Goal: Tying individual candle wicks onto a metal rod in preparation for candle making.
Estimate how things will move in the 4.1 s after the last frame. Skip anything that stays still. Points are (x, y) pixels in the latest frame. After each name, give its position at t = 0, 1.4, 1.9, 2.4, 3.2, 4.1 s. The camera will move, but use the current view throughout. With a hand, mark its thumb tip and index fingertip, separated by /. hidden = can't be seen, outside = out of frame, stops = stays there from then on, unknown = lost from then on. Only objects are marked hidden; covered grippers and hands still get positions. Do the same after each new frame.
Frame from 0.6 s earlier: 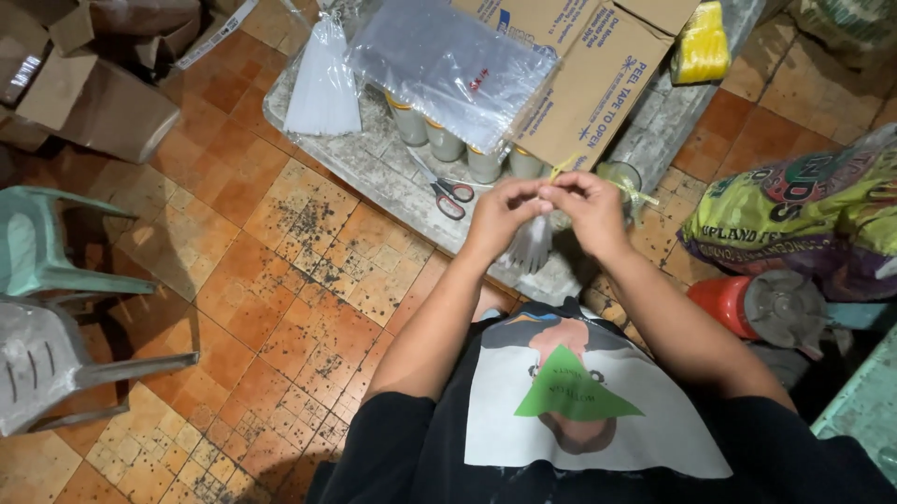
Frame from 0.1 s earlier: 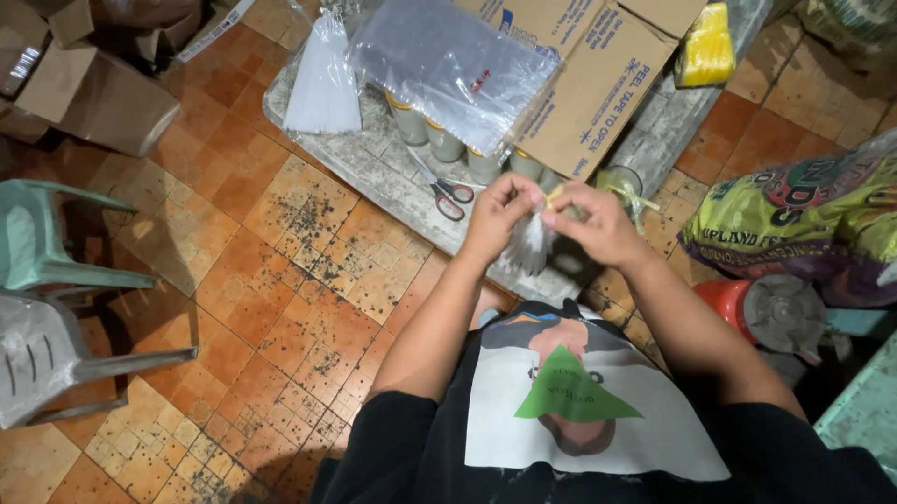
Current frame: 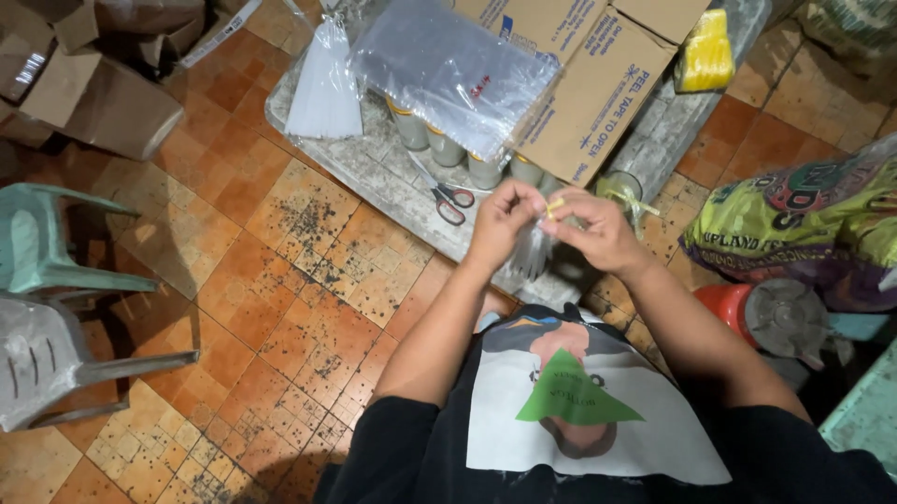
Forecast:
bundle of white wicks with yellow tie: (533, 244) (534, 34) hidden hidden hidden hidden
single white wick: hidden (482, 185) (482, 185) (500, 202) hidden (614, 286)
left hand: (543, 198)/(542, 197) (449, 274)/(451, 267) (493, 216)/(498, 210) (511, 213)/(515, 212) (548, 251)/(544, 247) (465, 200)/(462, 190)
right hand: (539, 231)/(544, 225) (560, 44)/(558, 40) (608, 236)/(578, 234) (621, 317)/(614, 311) (589, 291)/(585, 271) (630, 331)/(623, 340)

